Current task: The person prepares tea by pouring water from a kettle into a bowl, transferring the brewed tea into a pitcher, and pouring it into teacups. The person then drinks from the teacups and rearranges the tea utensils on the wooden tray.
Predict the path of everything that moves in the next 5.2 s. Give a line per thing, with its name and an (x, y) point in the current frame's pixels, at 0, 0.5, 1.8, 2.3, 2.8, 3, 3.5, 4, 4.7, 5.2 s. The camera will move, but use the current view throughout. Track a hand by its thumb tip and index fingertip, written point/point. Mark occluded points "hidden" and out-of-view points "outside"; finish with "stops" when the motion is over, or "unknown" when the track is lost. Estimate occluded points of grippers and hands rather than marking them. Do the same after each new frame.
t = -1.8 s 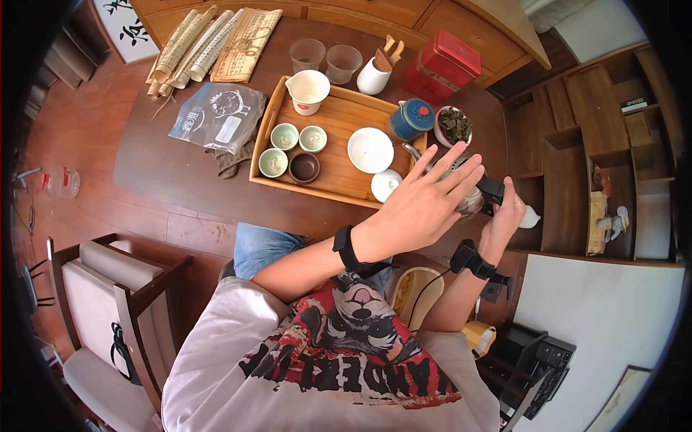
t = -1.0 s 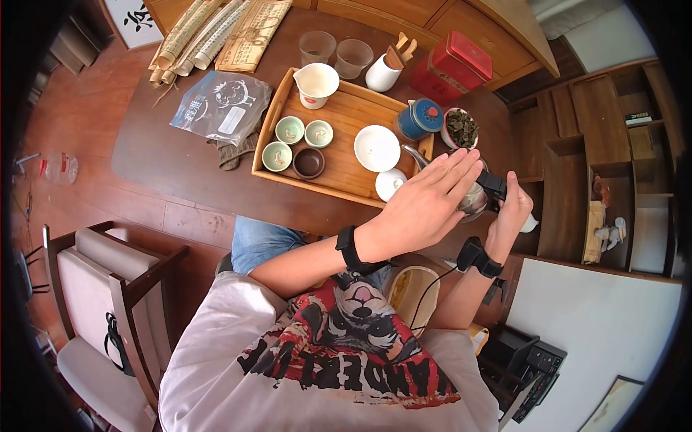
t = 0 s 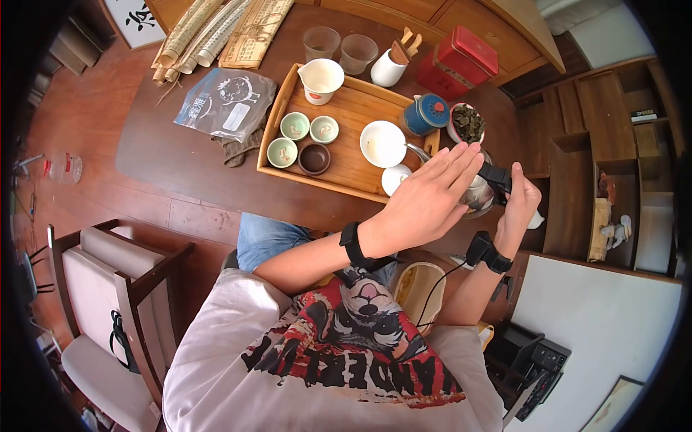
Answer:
right hand: (517, 162)/(502, 184) (516, 161)/(499, 177) (516, 158)/(502, 179) (514, 156)/(503, 184) (515, 155)/(500, 176) (514, 156)/(499, 176) (511, 154)/(505, 184) (512, 151)/(505, 182) (507, 150)/(499, 179) (504, 150)/(497, 180)

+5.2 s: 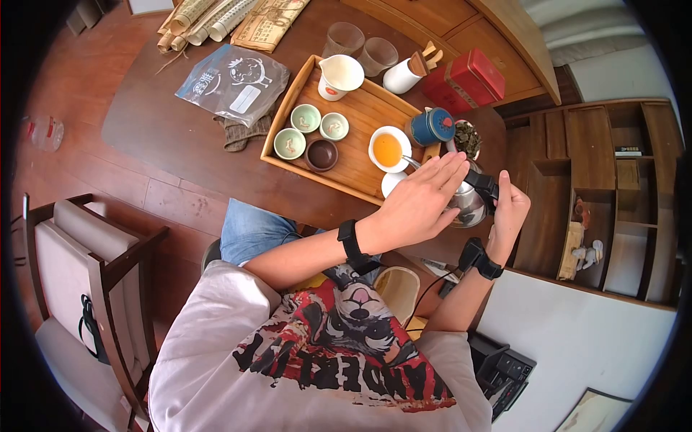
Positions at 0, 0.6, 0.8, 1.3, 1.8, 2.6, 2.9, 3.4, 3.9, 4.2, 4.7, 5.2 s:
white porcelain gaiwan lid: (394, 185) (394, 185) (394, 185) (394, 185) (394, 185) (394, 185) (394, 185) (394, 185) (396, 187) (395, 188) (399, 158) (390, 149)
right hand: (503, 170)/(492, 196) (505, 173)/(492, 196) (509, 176)/(493, 195) (509, 191)/(495, 200) (508, 224)/(496, 228) (490, 216)/(481, 209) (489, 216)/(480, 209) (496, 219)/(495, 218) (405, 195)/(415, 183) (401, 193)/(409, 185) (404, 164)/(413, 155) (392, 152)/(401, 143)

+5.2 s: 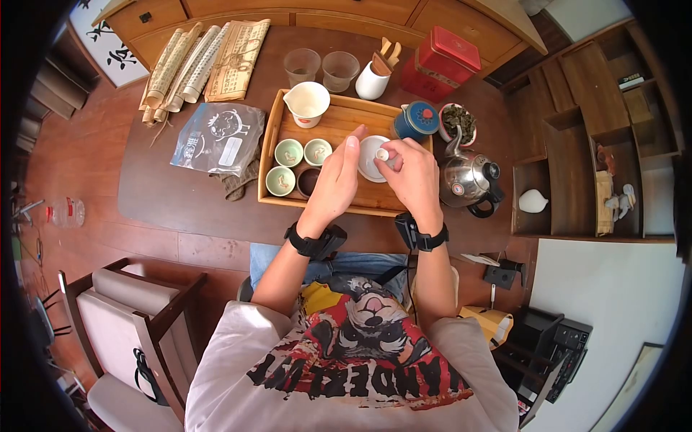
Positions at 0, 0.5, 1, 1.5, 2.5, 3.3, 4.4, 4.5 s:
clear printed zip bag with blue seal: (218, 137) (218, 137) (218, 137) (218, 137) (218, 137) (217, 136) (372, 128) (365, 138)
left hand: (351, 137)/(361, 130) (363, 143)/(372, 143) unknown
right hand: (377, 162)/(384, 151) (378, 162)/(385, 151) (378, 163)/(384, 152) (378, 161)/(383, 151) (379, 162)/(386, 149) (389, 210)/(389, 206) (412, 167)/(400, 156) (412, 169)/(401, 162)

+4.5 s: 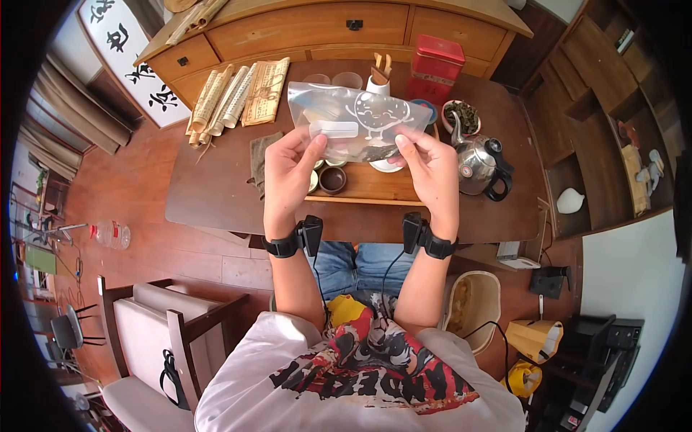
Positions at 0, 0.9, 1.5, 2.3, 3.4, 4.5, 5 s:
clear printed zip bag with blue seal: (357, 121) (364, 152) (347, 167) (367, 122) (381, 140) (390, 144) (388, 146)
left hand: (324, 139)/(332, 131) (346, 169)/(351, 148) (287, 140)/(302, 90) (360, 78)/(354, 83) (392, 101)/(390, 90) (419, 106)/(414, 94) (425, 110)/(423, 101)
right hand: (397, 137)/(391, 137) (393, 163)/(389, 161) (388, 181)/(382, 166) (410, 161)/(406, 151) (417, 157)/(414, 143) (425, 163)/(443, 137) (429, 160)/(446, 136)

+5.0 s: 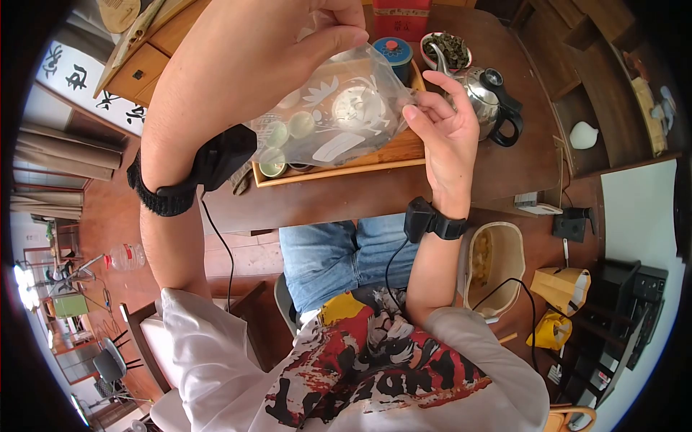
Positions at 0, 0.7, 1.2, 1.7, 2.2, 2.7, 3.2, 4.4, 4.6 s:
clear printed zip bag with blue seal: (330, 106) (330, 109) (344, 88) (335, 105) (390, 69) (385, 60) (363, 66) (296, 77) (303, 82)
left hand: (356, 39)/(352, 27) (333, 39)/(327, 28) (329, 43)/(324, 28) (348, 40)/(354, 23) (309, 21)/outside (345, 126)/(351, 121) (317, 134)/(324, 118) (282, 128)/(291, 111) (292, 135)/(300, 115)
right hand: (403, 110)/(423, 73) (397, 121)/(411, 75) (397, 121)/(413, 84) (395, 116)/(402, 99) (429, 100)/(412, 93) (438, 92)/(420, 84) (415, 100)/(401, 85) (345, 119)/(341, 113) (338, 116)/(335, 113)

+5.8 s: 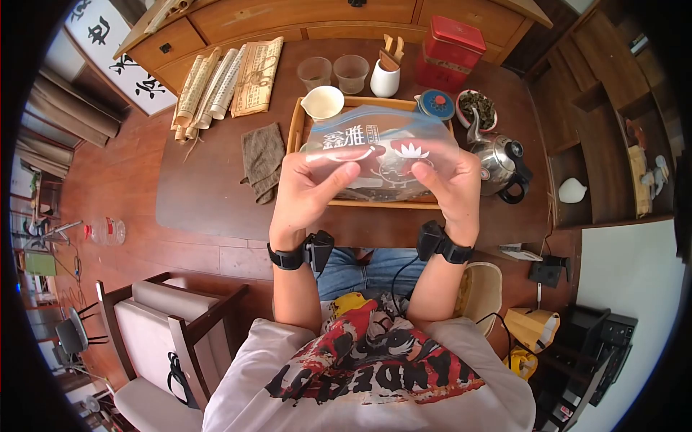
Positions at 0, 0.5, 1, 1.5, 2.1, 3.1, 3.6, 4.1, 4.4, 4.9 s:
clear printed zip bag with blue seal: (378, 153) (383, 164) (392, 161) (390, 164) (396, 179) (395, 167) (388, 180) (386, 183) stops
left hand: (354, 165)/(367, 149) (349, 170)/(367, 160) (358, 171)/(370, 156) (347, 166)/(358, 156) (347, 166)/(356, 159) (373, 145)/(369, 136) (368, 157)/(368, 150) (366, 158)/(366, 151) (361, 154)/(360, 147) (356, 154)/(353, 150)
right hand: (411, 160)/(404, 146) (425, 170)/(409, 156) (435, 171)/(406, 159) (437, 175)/(406, 160) (456, 164)/(439, 159) (419, 156)/(433, 115) (387, 162)/(392, 150) (386, 164)/(389, 151) (381, 158)/(384, 147) (377, 161)/(381, 152)

